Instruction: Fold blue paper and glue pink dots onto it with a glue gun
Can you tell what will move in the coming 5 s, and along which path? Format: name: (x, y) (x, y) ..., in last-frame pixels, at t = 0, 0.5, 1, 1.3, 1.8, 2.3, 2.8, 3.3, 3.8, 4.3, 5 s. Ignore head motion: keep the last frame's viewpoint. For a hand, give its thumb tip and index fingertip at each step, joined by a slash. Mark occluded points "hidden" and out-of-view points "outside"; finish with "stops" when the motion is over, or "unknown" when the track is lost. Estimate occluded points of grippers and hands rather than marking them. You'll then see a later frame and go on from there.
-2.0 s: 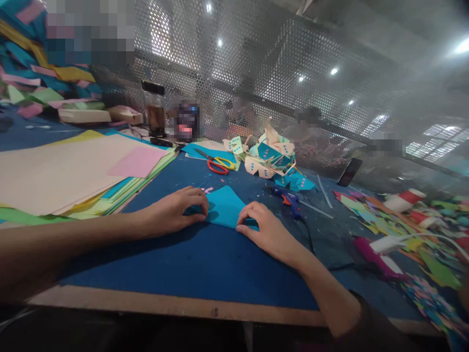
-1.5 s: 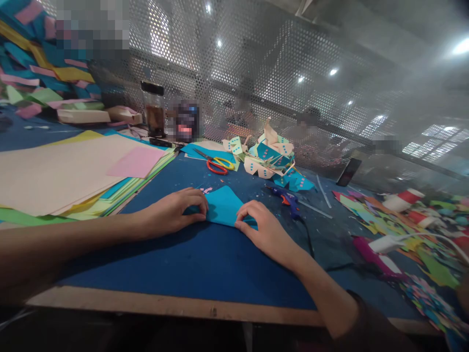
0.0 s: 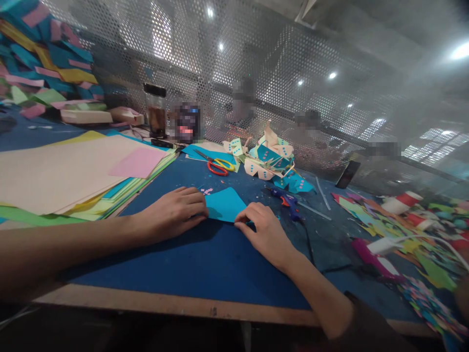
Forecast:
left hand: (205, 216)/(206, 219) (205, 216)/(205, 221) (205, 216)/(203, 222) (204, 214)/(201, 220) (201, 212)/(198, 217) (197, 212)/(195, 215) (193, 210)/(192, 215) (192, 212)/(191, 216) (190, 211)/(187, 215) (189, 212)/(187, 216) (211, 218)/(203, 219)
right hand: (237, 224)/(238, 225) (236, 226)/(238, 230) (238, 227)/(238, 231) (237, 228)/(239, 231) (239, 227)/(241, 231) (238, 228)/(242, 232) (240, 228)/(244, 232) (241, 229)/(245, 233) (246, 229)/(250, 234) (249, 230)/(253, 234) (238, 228)/(240, 231)

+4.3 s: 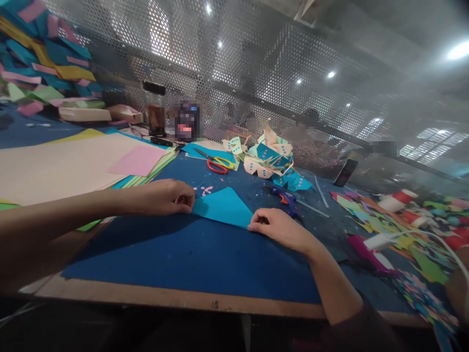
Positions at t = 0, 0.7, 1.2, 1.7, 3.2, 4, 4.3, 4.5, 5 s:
left hand: (189, 210)/(187, 213) (211, 215)/(203, 216) (211, 215)/(203, 216) (210, 215)/(209, 218) (206, 215)/(224, 226) (208, 216)/(224, 224) (205, 215)/(224, 224) stops
right hand: (248, 226)/(252, 231) (238, 225)/(240, 228) (230, 222)/(233, 225) (229, 222)/(236, 226) (232, 223)/(238, 227) (243, 225)/(248, 229) (246, 225)/(251, 230) (248, 227)/(254, 230) (254, 229)/(261, 233)

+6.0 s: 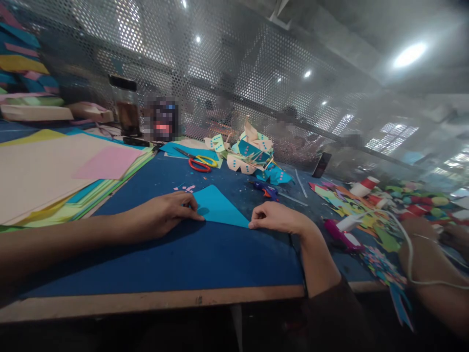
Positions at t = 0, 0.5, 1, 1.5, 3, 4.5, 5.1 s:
blue paper triangle: (216, 207) (216, 207) (209, 203) (206, 204) (201, 205) (206, 204) (207, 203)
left hand: (187, 214)/(205, 222) (187, 214)/(204, 223) (186, 214)/(203, 224) (179, 214)/(179, 216) (149, 210)/(149, 213) (179, 211)/(184, 215) (176, 217)/(192, 221)
right hand: (250, 227)/(256, 229) (253, 227)/(259, 228) (216, 221)/(220, 222) stops

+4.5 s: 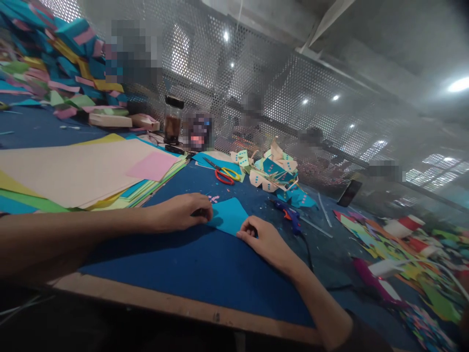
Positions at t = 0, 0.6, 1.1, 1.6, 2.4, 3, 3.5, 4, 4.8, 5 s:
left hand: (204, 218)/(208, 223) (201, 224)/(214, 230) (202, 225)/(221, 231) (203, 223)/(220, 230) (204, 223)/(220, 229) (203, 223)/(220, 228) (205, 222)/(218, 226) (211, 224)/(212, 227) (207, 217)/(200, 217) (200, 215)/(195, 217)
right hand: (238, 233)/(241, 236) (238, 235)/(241, 237) (241, 235)/(245, 238) (250, 239)/(255, 242) (267, 247)/(272, 249) (259, 233)/(261, 232) (244, 237)/(246, 238) stops

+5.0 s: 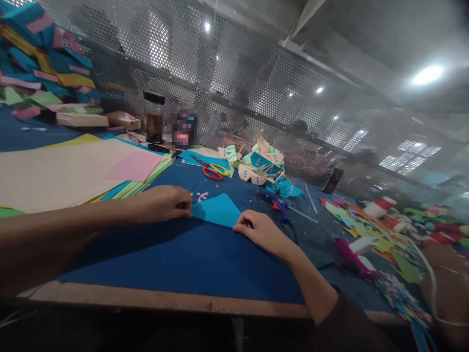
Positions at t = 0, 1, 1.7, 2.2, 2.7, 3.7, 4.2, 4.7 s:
left hand: (190, 213)/(184, 215) (192, 215)/(190, 217) (200, 214)/(194, 215) (198, 213)/(198, 217) (197, 214)/(201, 223) (195, 218)/(212, 222) stops
right hand: (235, 227)/(238, 230) (235, 228)/(238, 231) (235, 225)/(238, 230) (235, 227)/(240, 228) (239, 227)/(243, 229) (249, 229)/(254, 230) (254, 230)/(257, 232) (263, 231)/(260, 233)

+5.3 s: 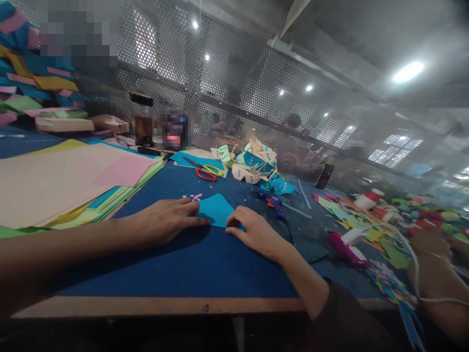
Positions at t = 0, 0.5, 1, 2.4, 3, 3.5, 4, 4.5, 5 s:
left hand: (185, 219)/(209, 223) (194, 219)/(199, 222) (196, 218)/(192, 223) (187, 210)/(187, 216) (183, 211)/(187, 218) (189, 214)/(191, 217) (190, 213)/(186, 218) (188, 209)/(188, 215) (186, 210)/(188, 215)
right hand: (227, 230)/(228, 228) (228, 227)/(229, 229) (228, 226)/(230, 228) (236, 223)/(239, 225) (240, 224)/(235, 226) (233, 226)/(235, 227) (233, 223)/(236, 228) (234, 222)/(237, 227) (238, 222)/(238, 225)

